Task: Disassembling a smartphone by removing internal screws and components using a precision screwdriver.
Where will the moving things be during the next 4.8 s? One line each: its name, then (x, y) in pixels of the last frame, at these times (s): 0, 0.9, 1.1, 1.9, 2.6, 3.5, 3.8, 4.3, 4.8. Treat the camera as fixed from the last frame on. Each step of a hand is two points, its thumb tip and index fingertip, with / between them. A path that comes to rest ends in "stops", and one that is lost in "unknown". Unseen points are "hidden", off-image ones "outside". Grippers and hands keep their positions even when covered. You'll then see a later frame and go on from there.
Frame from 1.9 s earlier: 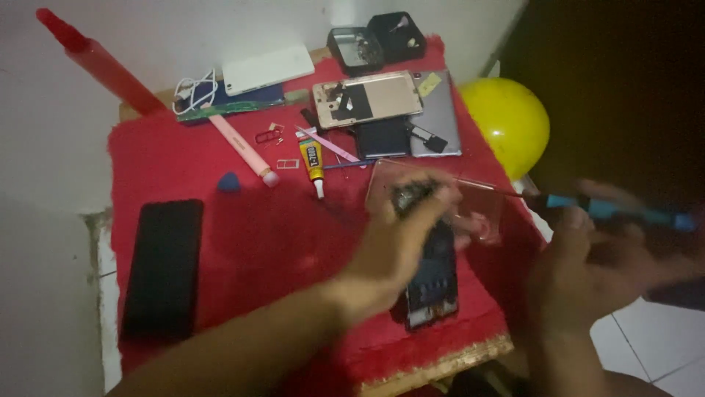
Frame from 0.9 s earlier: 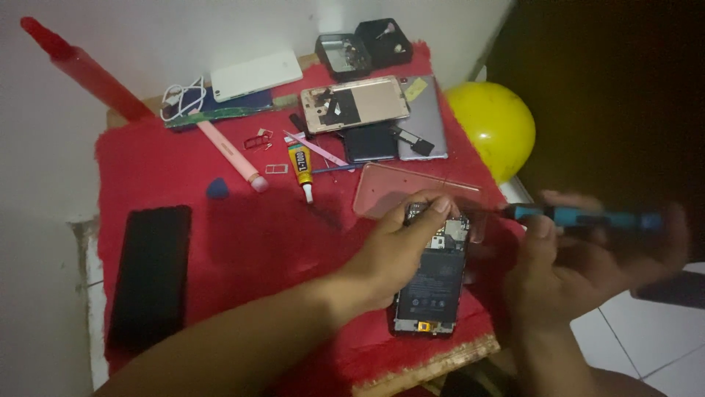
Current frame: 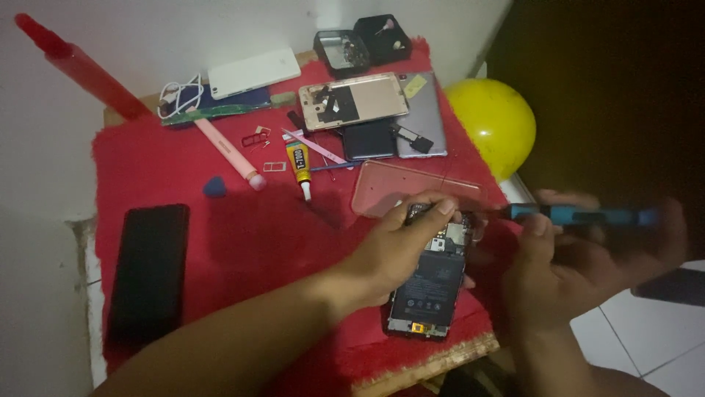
opened smartphone with exposed battery: (430, 272) (429, 276) (427, 272) (434, 276) (437, 278) (415, 286) (410, 286) (411, 284) (415, 299)
blue precision screwdriver: (564, 214) (561, 211) (568, 215) (529, 269) (524, 271) (504, 265) (505, 264) (483, 268) (522, 283)
left hand: (449, 204)/(456, 213) (440, 193)/(470, 214) (411, 185)/(462, 210) (403, 192)/(457, 203) (405, 194)/(460, 206) (364, 192)/(452, 200) (356, 194)/(448, 203) (357, 194)/(445, 203) (366, 206)/(458, 224)
right hand: (539, 212)/(599, 204) (538, 210)/(658, 204) (548, 213)/(673, 219) (507, 267)/(627, 282) (501, 266)/(617, 284) (499, 295)/(536, 251) (515, 290)/(530, 265) (480, 282)/(516, 270) (558, 280)/(535, 297)

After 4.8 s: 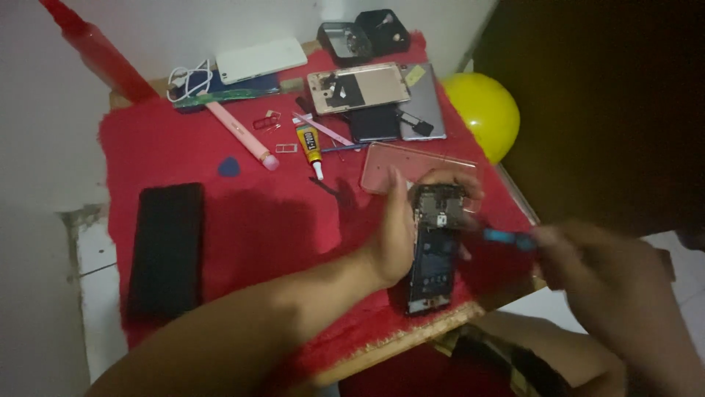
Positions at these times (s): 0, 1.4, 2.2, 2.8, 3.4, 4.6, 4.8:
opened smartphone with exposed battery: (435, 250) (465, 224) (472, 226) (481, 224) (482, 228) (474, 226) (474, 225)
blue precision screwdriver: (522, 240) (550, 244) (552, 237) (556, 227) (552, 228) (562, 258) (560, 259)
left hand: (390, 169)/(472, 183) (441, 196)/(464, 134) (445, 198)/(459, 138) (458, 203)/(462, 137) (465, 217)/(479, 141) (441, 202)/(471, 146) (452, 206)/(469, 143)
right hand: (555, 234)/(534, 253) (489, 268)/(514, 271) (503, 255)/(523, 269) (515, 241)/(526, 258) (508, 248)/(521, 262) (482, 275)/(518, 284) (482, 273)/(518, 281)

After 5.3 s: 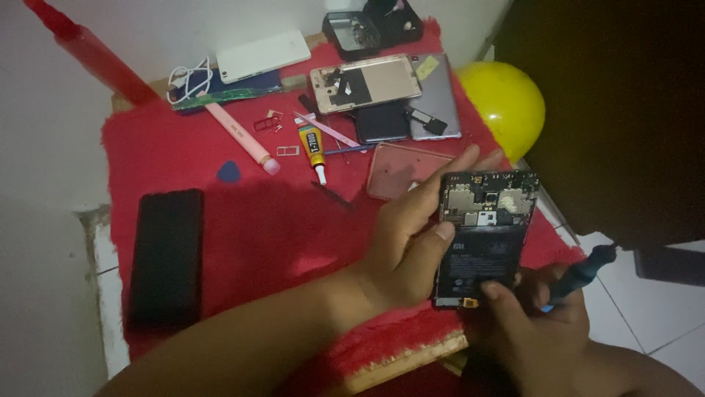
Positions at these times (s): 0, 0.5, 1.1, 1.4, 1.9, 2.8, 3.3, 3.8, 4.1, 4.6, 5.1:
opened smartphone with exposed battery: (483, 239) (480, 237) (468, 208) (459, 189) (417, 157) (376, 136) (378, 149) (387, 211) (396, 214) (382, 211) (387, 213)
blue precision screwdriver: (580, 273) (577, 268) (589, 252) (601, 253) (557, 250) (413, 272) stops
small circuit board: hidden hidden hidden hidden (473, 220) (447, 200) (446, 199) (416, 65) (408, 109) (456, 91) (390, 136)
left hand: (451, 222)/(477, 150) (454, 225)/(473, 151) (456, 197)/(439, 139) (453, 186)/(424, 131) (387, 152)/(349, 124) (369, 177)/(343, 115) (350, 164)/(349, 124) (374, 178)/(410, 138) (343, 171)/(382, 141) (253, 139)/(399, 121) (292, 136)/(408, 127)
right hand: (491, 287)/(534, 302) (492, 283)/(531, 298) (499, 282)/(539, 273) (502, 262)/(535, 264) (557, 275)/(521, 285) (454, 207)/(450, 195) (453, 215)/(450, 204) (434, 66)/(433, 56) (419, 119)/(412, 100) (451, 102)/(445, 87) (409, 131)/(403, 112)

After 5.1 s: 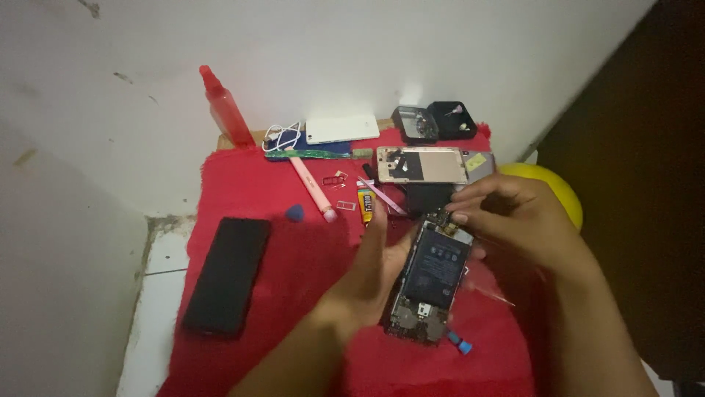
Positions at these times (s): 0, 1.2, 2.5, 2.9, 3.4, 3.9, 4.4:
opened smartphone with exposed battery: (431, 280) (425, 280) (417, 191) (473, 238) (454, 231) (371, 180) (380, 187)
blue precision screwdriver: (453, 336) (453, 336) (453, 336) (453, 336) (453, 336) (472, 327) (687, 297)
small circuit board: (443, 217) (439, 218) (478, 219) (512, 300) (485, 292) (410, 221) (415, 228)
left hand: (371, 204)/(459, 213) (380, 199)/(450, 214) (347, 201)/(406, 165) (484, 312)/(469, 231) (474, 292)/(455, 226) (392, 223)/(374, 169) (399, 224)/(390, 190)
right hand: (458, 216)/(456, 200) (454, 220)/(450, 207) (473, 212)/(476, 209) (512, 304)/(527, 302) (490, 293)/(498, 299) (468, 343)/(469, 326) (651, 295)/outside

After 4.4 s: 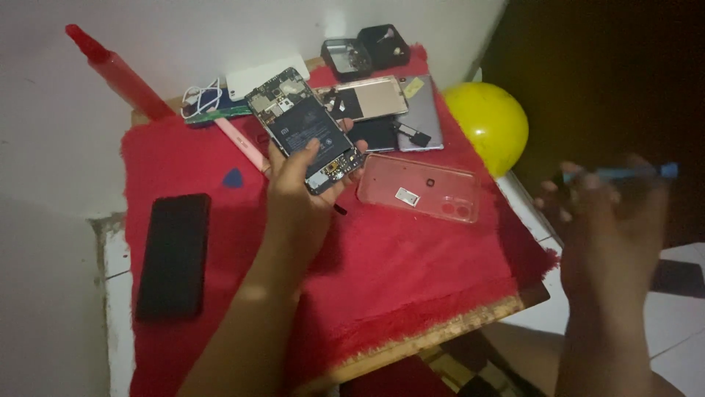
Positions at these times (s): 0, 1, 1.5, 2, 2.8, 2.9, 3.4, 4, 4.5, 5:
opened smartphone with exposed battery: (305, 130) (320, 141) (340, 151) (391, 182) (394, 181) (395, 181) (397, 182) (391, 167) (391, 151) (404, 164)
blue precision screwdriver: (608, 173) (450, 154) (472, 151) (489, 155) (486, 157) (487, 158) (489, 160) (541, 191) (547, 209) (559, 214)
small circuit board: (348, 165) (351, 187) (364, 200) (408, 226) (410, 225) (410, 225) (411, 228) (409, 221) (414, 209) (422, 221)
left hand: (333, 165)/(318, 131) (324, 151)/(273, 110) (356, 163)/(366, 154) (391, 180)/(409, 170) (397, 181)/(410, 181) (399, 182)/(410, 187) (396, 179)/(414, 177) (363, 168)/(358, 136) (413, 221)/(352, 121) (421, 231)/(372, 131)
right hand: (580, 181)/(633, 160) (444, 170)/(488, 132) (462, 166)/(525, 129) (481, 163)/(547, 134) (475, 169)/(541, 134) (474, 169)/(541, 134) (473, 172)/(545, 136) (520, 192)/(611, 182) (527, 205)/(634, 224) (537, 207)/(642, 233)

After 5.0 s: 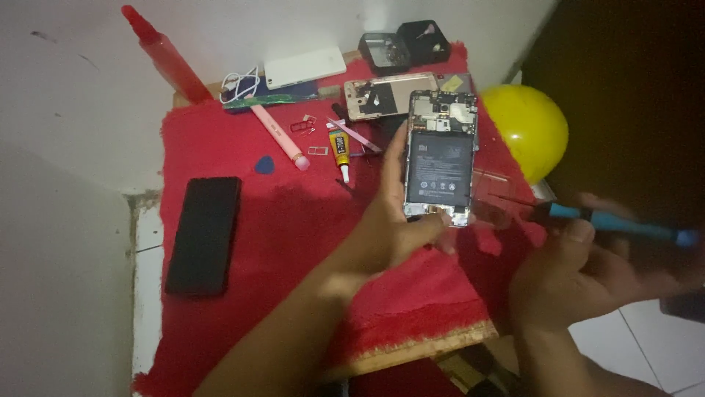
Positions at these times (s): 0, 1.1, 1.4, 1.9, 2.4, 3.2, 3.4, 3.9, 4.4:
opened smartphone with exposed battery: (441, 159) (471, 151) (481, 150) (489, 149) (484, 145) (481, 143) (480, 143) (462, 134) (460, 138)
blue precision screwdriver: (606, 222) (543, 224) (528, 226) (524, 250) (512, 254) (509, 251) (509, 252) (493, 240) (476, 242)
small circuit board: (454, 218) (452, 204) (456, 206) (455, 208) (454, 207) (453, 207) (453, 208) (439, 198) (435, 199)
left hand: (452, 229)/(410, 123) (449, 207)/(439, 141) (452, 209)/(446, 143) (457, 208)/(449, 141) (447, 214)/(440, 137) (451, 211)/(441, 140) (449, 213)/(441, 140) (435, 202)/(431, 136) (429, 204)/(426, 139)
right hand: (578, 215)/(700, 250) (521, 220)/(616, 237) (506, 221)/(589, 246) (495, 238)/(553, 260) (482, 241)/(564, 301) (508, 262)/(505, 237) (512, 271)/(524, 244) (491, 240)/(541, 266) (479, 256)/(508, 266)

